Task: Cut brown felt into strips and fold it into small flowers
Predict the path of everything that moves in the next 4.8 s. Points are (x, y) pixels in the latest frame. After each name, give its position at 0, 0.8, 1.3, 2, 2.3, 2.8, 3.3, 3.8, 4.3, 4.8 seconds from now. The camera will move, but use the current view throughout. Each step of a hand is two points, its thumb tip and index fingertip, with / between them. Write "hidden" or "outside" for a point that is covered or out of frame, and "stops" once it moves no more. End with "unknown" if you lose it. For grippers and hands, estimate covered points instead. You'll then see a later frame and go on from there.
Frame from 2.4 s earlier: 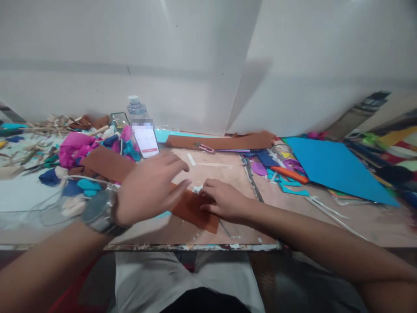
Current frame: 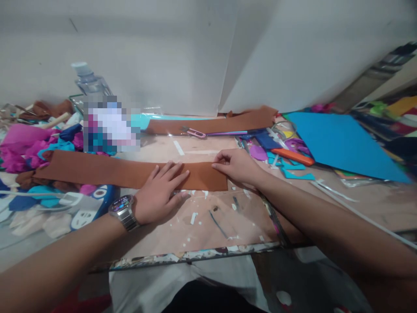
long brown felt strip: (129, 173) (134, 172) (139, 172) (133, 174) (135, 173) (139, 171) (144, 170) stops
left hand: (187, 192)/(189, 172) (227, 198)/(219, 175) (227, 196)/(224, 173) (229, 196)/(223, 175) (228, 195)/(223, 174) (228, 192)/(218, 168) (221, 186)/(216, 164) (216, 183)/(214, 163) stops
right hand: (214, 165)/(215, 165) (221, 164)/(221, 165) (219, 165)/(219, 167) (216, 166)/(214, 169) (223, 167)/(218, 167) (221, 168)/(217, 169) (222, 169)/(216, 169) (222, 169)/(216, 170) (223, 169)/(217, 172) (225, 170)/(217, 173)

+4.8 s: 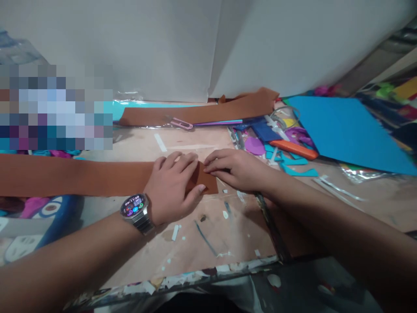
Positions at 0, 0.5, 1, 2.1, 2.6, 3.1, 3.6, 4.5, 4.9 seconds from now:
left hand: (203, 187)/(202, 163) (206, 195)/(205, 174) (206, 195)/(205, 175) (206, 203)/(203, 180) (205, 203)/(203, 180) (208, 205)/(206, 181) (208, 205)/(206, 181) (208, 205)/(206, 180) (208, 201)/(204, 176)
right hand: (214, 171)/(204, 175) (213, 170)/(201, 174) (221, 166)/(207, 170) (223, 173)/(204, 177) stops

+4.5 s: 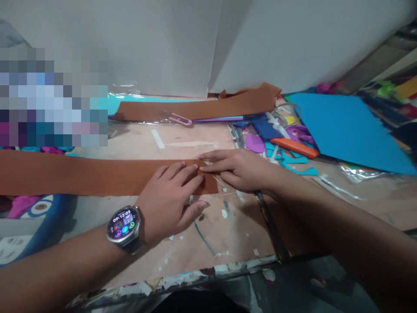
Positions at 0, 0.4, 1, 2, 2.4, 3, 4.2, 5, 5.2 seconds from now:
left hand: (206, 204)/(204, 178) (207, 200)/(203, 174) (207, 196)/(203, 176) (206, 193)/(204, 177) (203, 198)/(202, 176) stops
right hand: (219, 169)/(198, 170) (219, 170)/(199, 171) (221, 165)/(202, 168) (226, 167)/(211, 175) (223, 170)/(202, 174) (223, 171)/(200, 173) stops

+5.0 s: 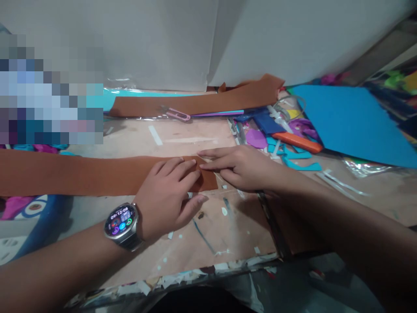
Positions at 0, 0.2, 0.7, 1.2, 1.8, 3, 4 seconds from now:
right hand: (221, 167)/(198, 168) (221, 166)/(198, 167) (221, 166)/(200, 168) (220, 166)/(199, 168) (223, 163)/(201, 165) (232, 169)/(213, 176) (218, 165)/(209, 163)

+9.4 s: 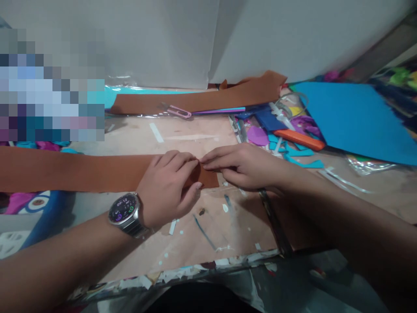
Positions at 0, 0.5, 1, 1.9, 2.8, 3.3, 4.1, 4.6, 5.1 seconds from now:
left hand: (200, 185)/(201, 165) (200, 185)/(201, 164) (200, 191)/(200, 165) (205, 197)/(202, 172) (204, 199)/(202, 170) (206, 199)/(203, 170) (208, 200)/(203, 170) (205, 199)/(202, 166) (205, 196)/(202, 159)

